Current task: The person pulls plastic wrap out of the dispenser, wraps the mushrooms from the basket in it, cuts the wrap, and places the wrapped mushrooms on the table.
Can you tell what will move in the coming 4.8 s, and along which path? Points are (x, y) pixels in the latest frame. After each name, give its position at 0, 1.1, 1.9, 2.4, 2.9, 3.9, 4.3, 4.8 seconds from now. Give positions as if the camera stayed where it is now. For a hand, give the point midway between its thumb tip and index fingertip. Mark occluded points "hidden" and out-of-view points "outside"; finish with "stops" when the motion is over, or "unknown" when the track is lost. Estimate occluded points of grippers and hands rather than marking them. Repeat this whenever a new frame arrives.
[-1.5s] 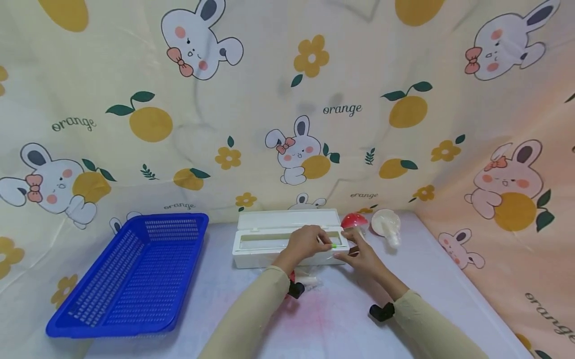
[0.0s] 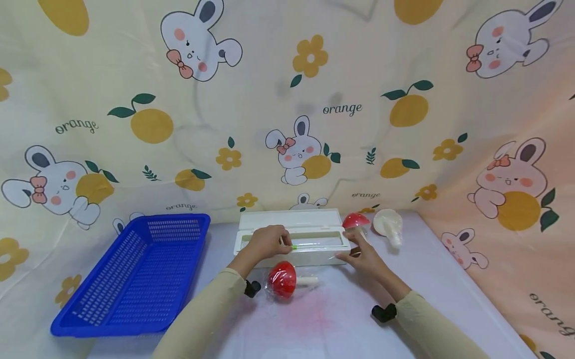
green sliding cutter of the wrap dispenser: (294, 247) (246, 249) (239, 250) hidden hidden (241, 249) stops
left hand: (295, 249) (248, 251) (240, 252) (250, 250) (262, 252) (277, 283) (279, 279) (280, 272)
right hand: (346, 244) (344, 245) (345, 245) (345, 244) (345, 246) (325, 283) (319, 274) (312, 281)

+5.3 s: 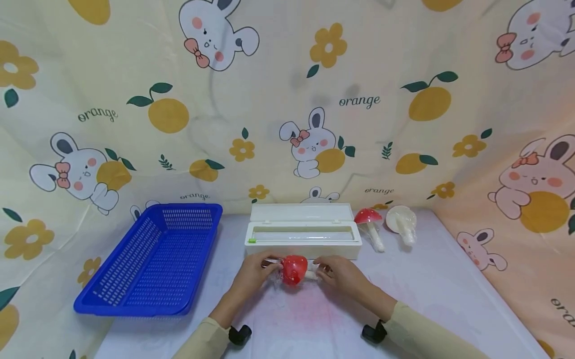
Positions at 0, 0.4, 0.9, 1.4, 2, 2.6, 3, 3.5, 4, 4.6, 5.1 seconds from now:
right hand: (320, 271) (317, 281) (318, 283) (318, 280) (322, 276) (322, 275) (324, 268) (322, 277) (321, 276) (333, 279) (329, 277)

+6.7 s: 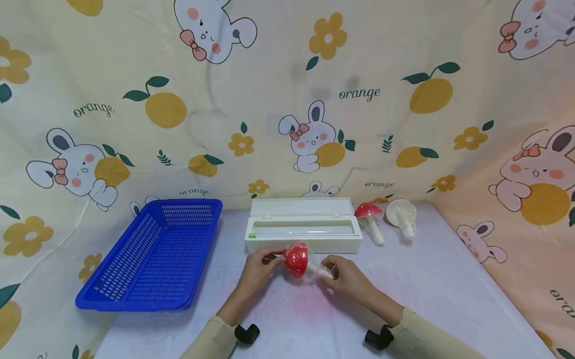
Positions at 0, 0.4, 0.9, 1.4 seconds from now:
red-capped mushroom in plastic wrap: (302, 262) (307, 261) (314, 266) hidden
left hand: (291, 254) (294, 253) (280, 243) unknown
right hand: (326, 274) (331, 276) (335, 287) unknown

